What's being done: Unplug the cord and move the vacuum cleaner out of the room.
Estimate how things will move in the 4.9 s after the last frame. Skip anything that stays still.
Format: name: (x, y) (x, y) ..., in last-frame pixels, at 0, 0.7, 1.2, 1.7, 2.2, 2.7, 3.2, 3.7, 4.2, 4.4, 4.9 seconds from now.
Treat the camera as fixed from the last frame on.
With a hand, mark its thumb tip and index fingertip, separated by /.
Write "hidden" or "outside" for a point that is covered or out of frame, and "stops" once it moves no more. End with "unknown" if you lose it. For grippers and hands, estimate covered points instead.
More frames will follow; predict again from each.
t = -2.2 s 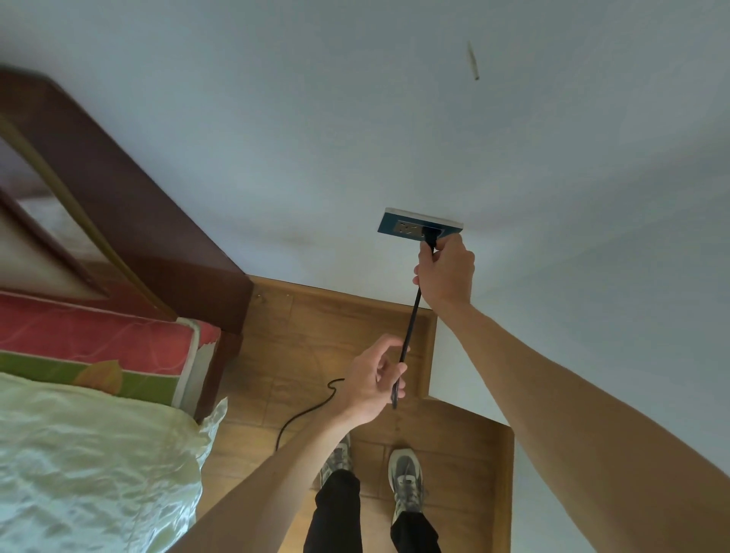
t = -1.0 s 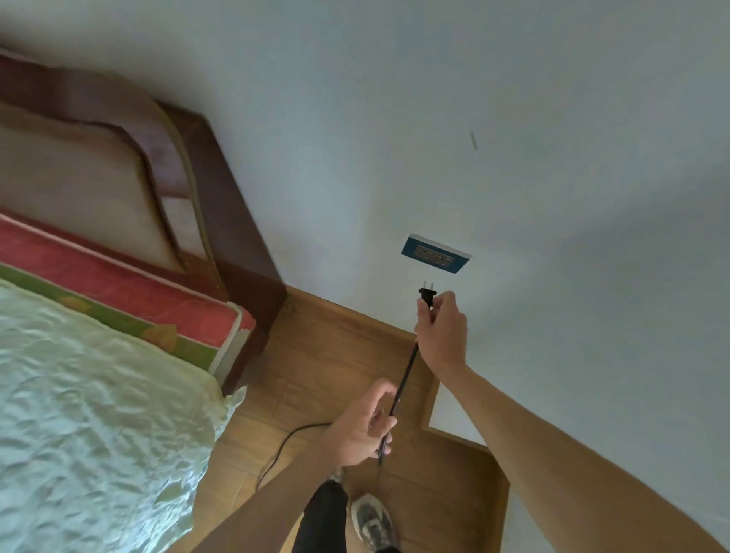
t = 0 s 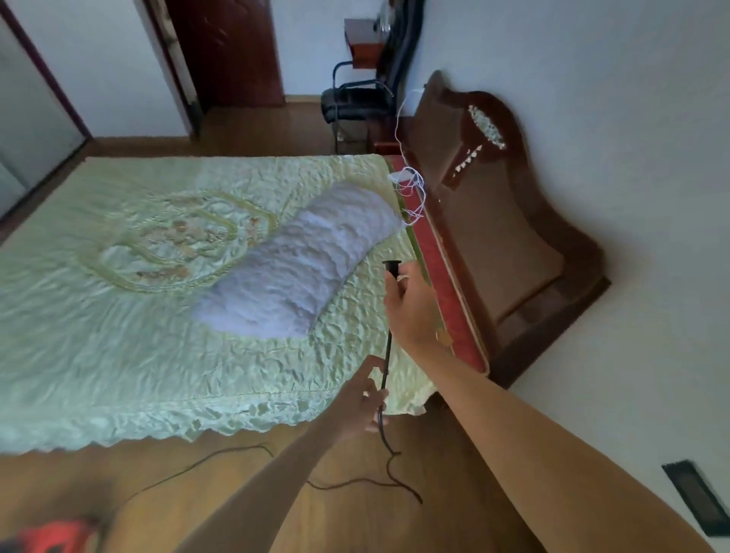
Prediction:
black power cord with plug: (392, 270) outside outside outside outside outside outside outside outside outside outside
red canister vacuum cleaner: (55, 538) (55, 538) (55, 538) (55, 538) (55, 538) (55, 538) (55, 538) (55, 538) (55, 538) (55, 538) outside
left hand: (385, 389)/(391, 376) outside outside outside outside outside outside outside outside outside outside
right hand: (389, 272)/(396, 280) outside outside outside outside outside outside outside outside outside outside

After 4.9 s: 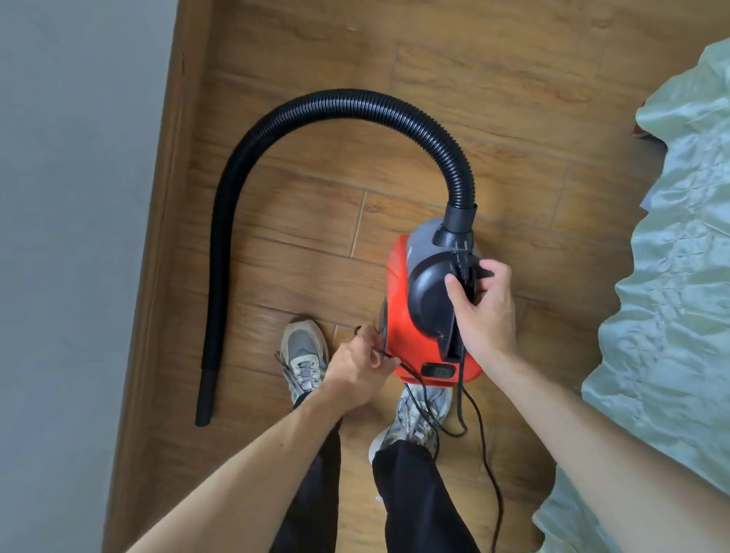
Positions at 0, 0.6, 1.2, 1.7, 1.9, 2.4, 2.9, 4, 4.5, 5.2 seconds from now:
black power cord with plug: (463, 271) (464, 263) (464, 263) (469, 253) (490, 242) outside hidden hidden hidden hidden
red canister vacuum cleaner: (431, 306) (437, 302) (439, 303) (436, 300) (442, 297) (533, 272) hidden hidden hidden hidden
black ribbed vacuum hose: (257, 139) (258, 127) (281, 120) (275, 87) (271, 57) hidden hidden hidden hidden hidden
left hand: (396, 358)/(378, 348) (240, 237)/(202, 208) (246, 248)/(227, 228) (259, 252)/(235, 221) (263, 246)/(234, 210) outside unknown
right hand: (451, 277)/(476, 265) (444, 290)/(471, 279) (443, 289)/(467, 275) (454, 278)/(474, 271) (474, 269)/(494, 264) outside unknown

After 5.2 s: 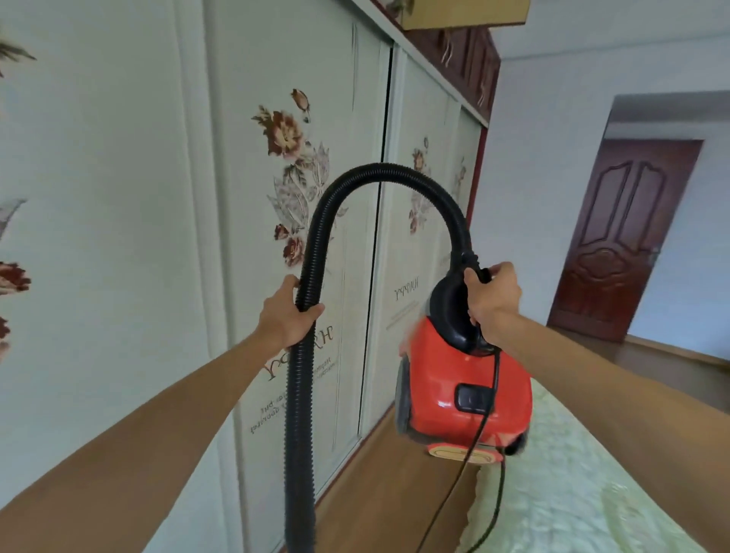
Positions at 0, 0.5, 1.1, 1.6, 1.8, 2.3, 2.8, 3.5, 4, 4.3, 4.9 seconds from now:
black power cord with plug: (496, 371) (481, 330) (475, 300) (495, 290) (509, 290) (527, 276) (520, 270) (519, 258) (523, 260) (524, 261) (511, 282)
red canister vacuum cleaner: (464, 376) (461, 330) (457, 302) (479, 290) (495, 289) (515, 276) (508, 270) (509, 258) (515, 259) (516, 260) (510, 277)
black ribbed vacuum hose: (324, 213) (377, 214) (398, 212) (434, 208) (451, 214) (469, 211) (470, 217) (479, 212) (487, 218) (489, 222) (490, 251)
left hand: (322, 304)/(304, 290) (371, 272)/(360, 263) (393, 255)/(387, 247) (425, 249)/(420, 243) (441, 250)/(437, 244) (460, 243)/(456, 238) (462, 244)/(458, 240) (472, 237)/(469, 234) (482, 240)/(478, 236) (483, 242)/(480, 239) (482, 264)/(480, 262)
right hand: (471, 268)/(485, 274) (469, 260)/(478, 266) (469, 248)/(476, 252) (495, 244)/(501, 248) (510, 247)/(516, 250) (524, 241)/(530, 243) (518, 241)/(522, 243) (519, 234)/(522, 236) (522, 239)/(526, 241) (523, 241)/(527, 243) (517, 266)/(519, 268)

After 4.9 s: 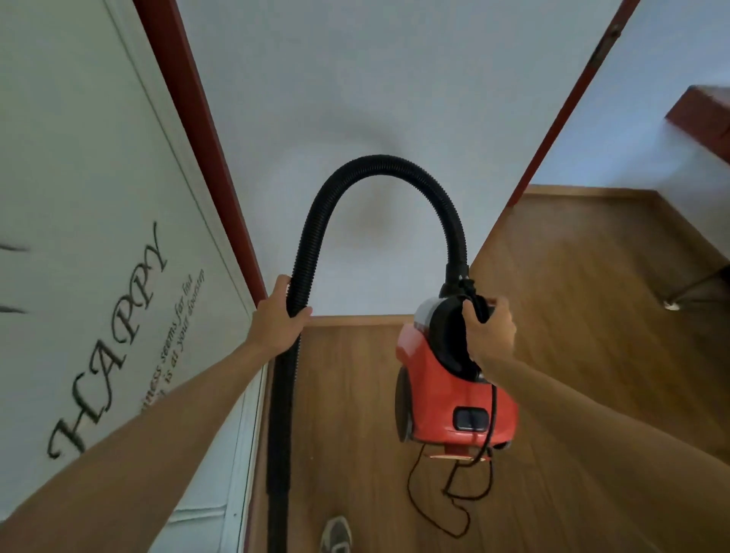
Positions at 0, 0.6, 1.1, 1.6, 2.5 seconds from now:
black power cord with plug: (485, 447) (430, 399) (405, 393) (399, 399) (403, 409)
red canister vacuum cleaner: (455, 379) (411, 367) (392, 364) (385, 363) (386, 367)
black ribbed vacuum hose: (321, 211) (328, 280) (325, 302) (324, 305) (322, 309)
left hand: (311, 304)/(297, 285) (323, 345)/(314, 333) (321, 356)/(322, 342) (323, 368)/(313, 357) (322, 369)/(313, 361)
right hand: (466, 300)/(478, 307) (414, 335)/(418, 339) (393, 344)/(395, 344) (386, 346)/(389, 348) (388, 356)/(395, 351)

